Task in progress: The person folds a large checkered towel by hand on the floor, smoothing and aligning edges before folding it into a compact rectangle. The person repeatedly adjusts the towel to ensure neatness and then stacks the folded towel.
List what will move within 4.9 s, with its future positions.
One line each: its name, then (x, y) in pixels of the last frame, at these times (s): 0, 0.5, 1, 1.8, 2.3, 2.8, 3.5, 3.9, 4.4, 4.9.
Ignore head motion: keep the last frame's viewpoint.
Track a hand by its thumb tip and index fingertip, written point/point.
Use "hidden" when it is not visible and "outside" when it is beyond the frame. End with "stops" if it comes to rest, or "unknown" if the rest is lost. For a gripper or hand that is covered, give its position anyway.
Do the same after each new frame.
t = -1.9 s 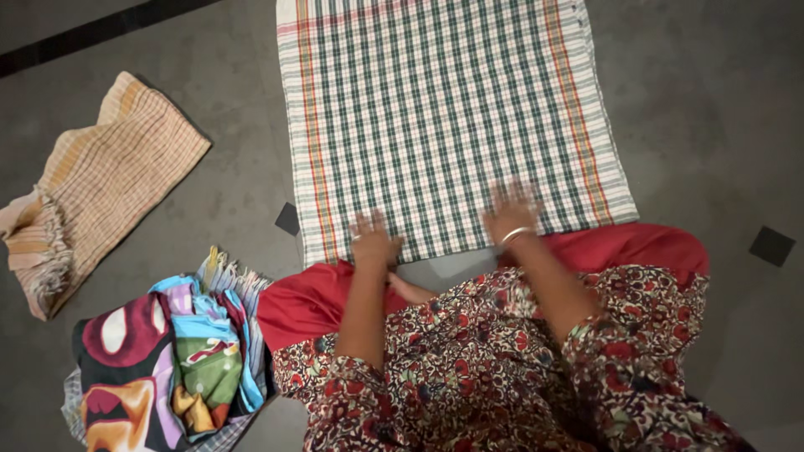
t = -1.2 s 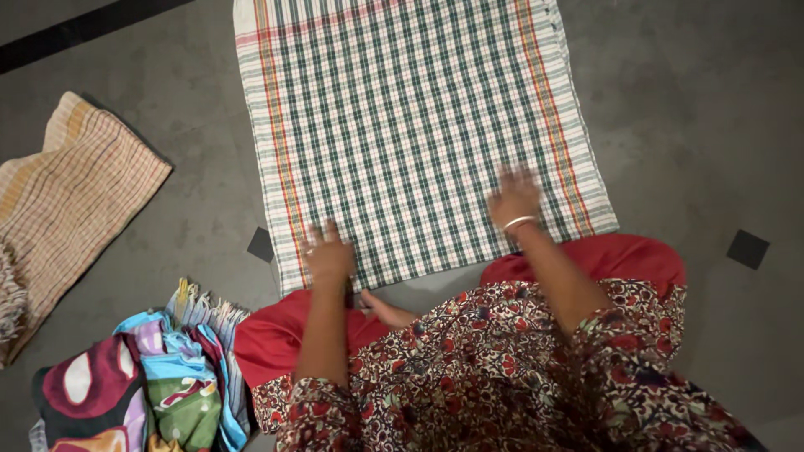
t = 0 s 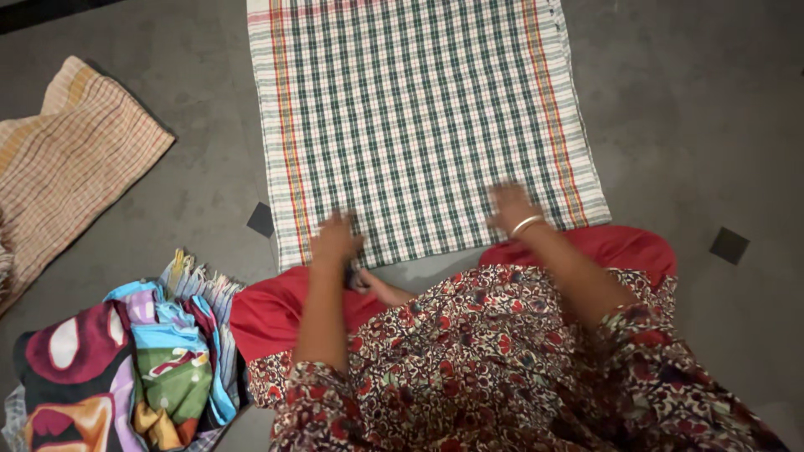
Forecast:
left hand: (364, 238)/(349, 208) (409, 245)/(413, 230) (314, 238)/(299, 253) (341, 220)/(316, 209) (378, 217)/(359, 190) (385, 220)/(371, 190) (327, 247)/(305, 226) (424, 286)/(430, 260) (334, 295)/(304, 276) (337, 267)/(333, 260)
right hand: (489, 220)/(489, 184) (463, 251)/(452, 226) (563, 197)/(584, 204) (535, 183)/(547, 164) (445, 193)/(439, 176) (478, 190)/(472, 172) (566, 208)/(575, 176) (449, 269)/(442, 241) (544, 248)/(554, 228) (511, 245)/(513, 240)

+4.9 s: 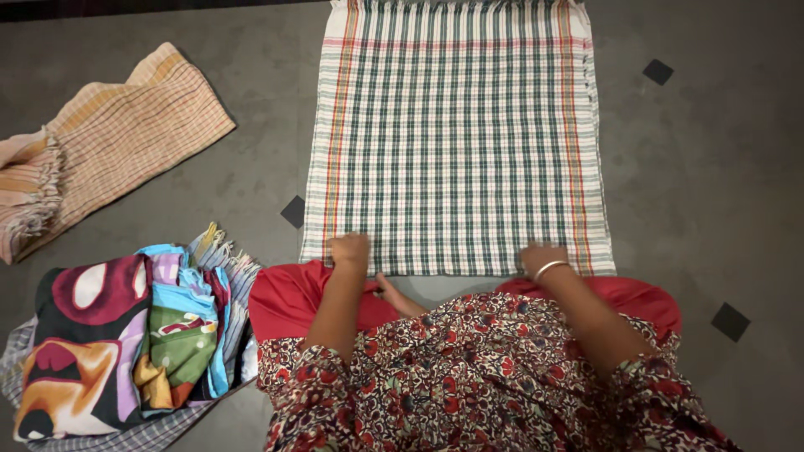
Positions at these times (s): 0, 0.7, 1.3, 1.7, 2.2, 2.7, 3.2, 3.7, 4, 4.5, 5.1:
green and white checkered towel: (459, 138) (459, 135) (459, 139) (452, 171) (450, 189) (459, 152) (445, 156) (445, 156) (445, 156) (445, 156) (439, 165)
left hand: (359, 249)/(356, 243) (373, 238)/(371, 235) (286, 230)/(290, 224) (214, 279)/(221, 271) (255, 138)/(248, 134) (270, 54)/(264, 49) (433, 177)/(430, 152) (366, 183)/(348, 163) (412, 220)/(415, 215) (312, 211)/(303, 194) (292, 224)/(286, 216)
right hand: (526, 262)/(527, 259) (568, 231)/(574, 226) (652, 249)/(641, 243) (695, 281)/(684, 288) (676, 186)/(672, 184) (658, 73)/(677, 59) (437, 175)/(445, 148) (535, 194)/(542, 171) (439, 236)/(432, 215) (533, 222)/(539, 203) (576, 230)/(581, 222)

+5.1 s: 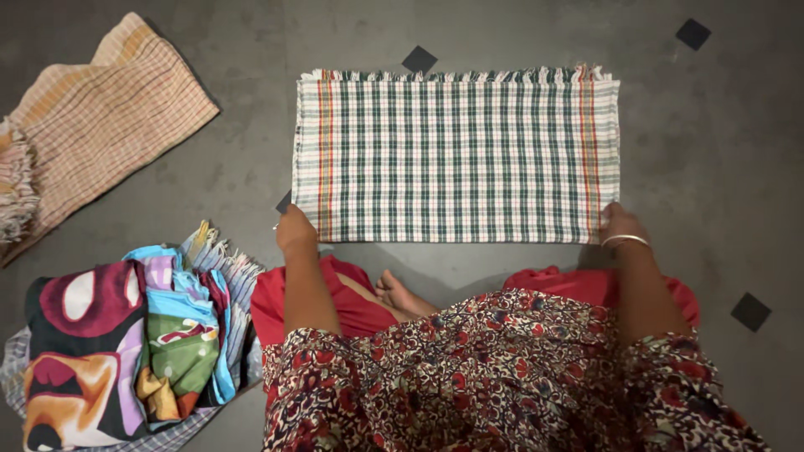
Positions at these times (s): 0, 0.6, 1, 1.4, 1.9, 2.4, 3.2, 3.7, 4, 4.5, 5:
left hand: (303, 224)/(295, 216) (450, 228)/(452, 209) (364, 199)/(344, 175) (468, 226)/(463, 210) (457, 183)/(457, 162) (350, 113)/(328, 77) (337, 112)/(313, 82) (415, 195)/(409, 157) (343, 224)/(325, 176) (416, 246)/(425, 215) (377, 247)/(359, 193)
right hand: (603, 221)/(608, 210) (483, 226)/(471, 219) (591, 192)/(600, 171) (461, 188)/(450, 164) (527, 144)/(512, 131) (629, 118)/(632, 89) (635, 121)/(660, 92) (471, 195)/(470, 165) (547, 204)/(574, 166) (482, 258)/(464, 219) (550, 256)/(558, 191)

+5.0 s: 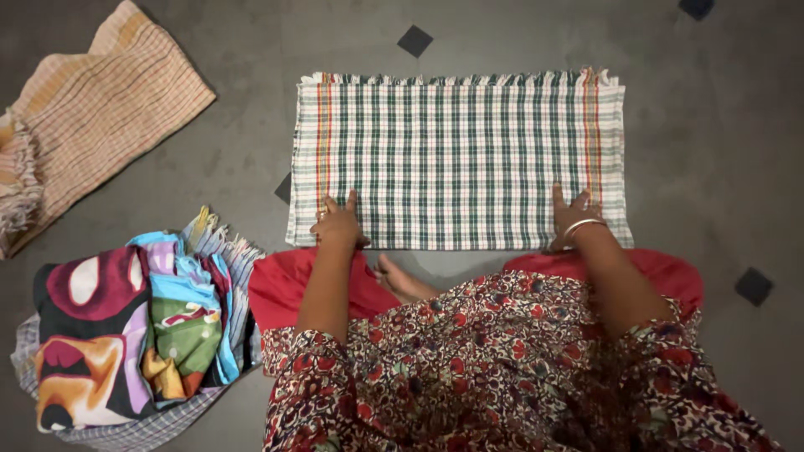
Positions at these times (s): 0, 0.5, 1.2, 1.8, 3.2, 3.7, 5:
left hand: (370, 245)/(352, 189) (424, 224)/(430, 198) (395, 217)/(390, 198) (321, 225)/(308, 192) (312, 151)/(319, 153) (418, 134)/(424, 141) (372, 85)/(371, 93)
right hand: (546, 253)/(556, 185) (460, 244)/(458, 202) (498, 217)/(505, 196) (583, 211)/(587, 207) (602, 140)/(592, 125) (462, 161)/(455, 143) (556, 108)/(561, 84)

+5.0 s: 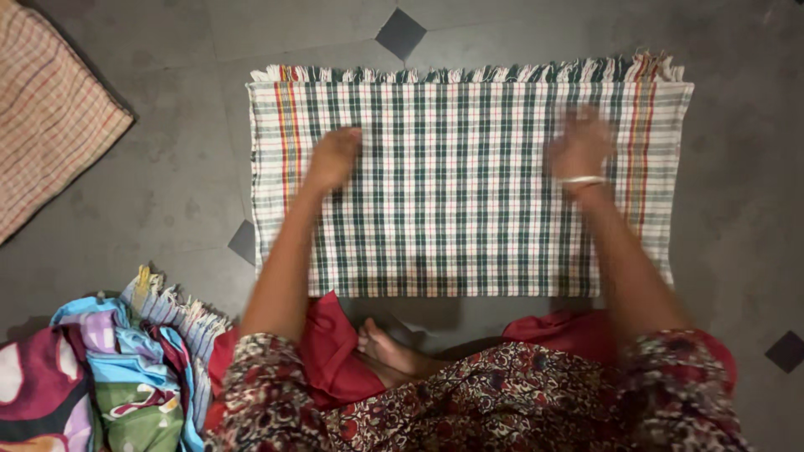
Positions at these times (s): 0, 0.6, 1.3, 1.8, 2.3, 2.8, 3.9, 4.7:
green and white checkered towel: (465, 183) (465, 183) (465, 183) (465, 183) (465, 183) (465, 183) (524, 193) (465, 193)
left hand: (359, 126)/(357, 129) (328, 134)/(302, 101) (318, 224)/(291, 197) (401, 272)/(386, 235) (444, 293)/(437, 256) (324, 291)/(302, 262) (380, 292)/(365, 260) (376, 279)/(373, 263)
right hand: (560, 144)/(566, 117) (600, 128)/(639, 94) (572, 216)/(602, 185) (483, 273)/(489, 234) (465, 290)/(461, 260) (576, 276)/(612, 234) (684, 184)/(695, 180) (409, 261)/(407, 240)

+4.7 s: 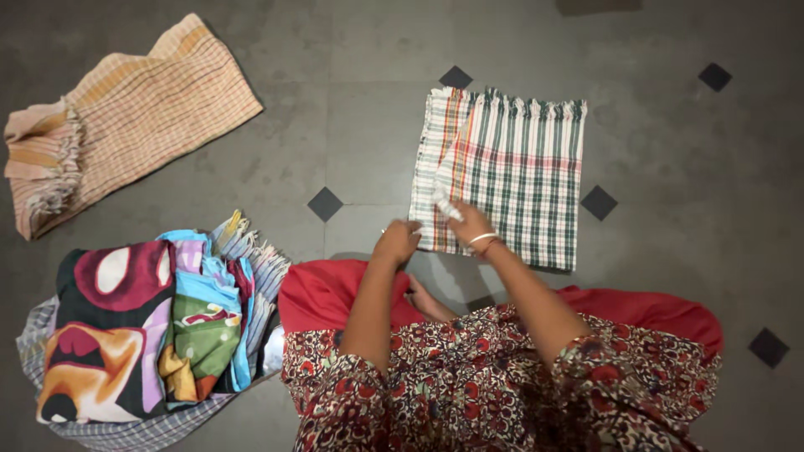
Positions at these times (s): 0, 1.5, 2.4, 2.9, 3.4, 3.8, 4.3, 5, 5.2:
green and white checkered towel: (500, 178) (496, 240) (506, 152) (506, 152) (506, 152) (506, 152) (506, 152) (506, 152) (501, 144)
left hand: (417, 235)/(415, 224) (259, 169)/(248, 161) (464, 201)/(460, 176) (457, 190)/(453, 181) (398, 156)/(384, 133) (502, 176)/(492, 145) (398, 114)/(376, 96) (440, 125)/(426, 103) (393, 140)/(379, 119)
right hand: (449, 219)/(449, 203) outside (484, 227)/(502, 198) (493, 222)/(508, 196) (493, 228)/(512, 203) (494, 230)/(513, 203) (493, 232)/(511, 205) (494, 232)/(512, 204) (496, 224)/(511, 201)

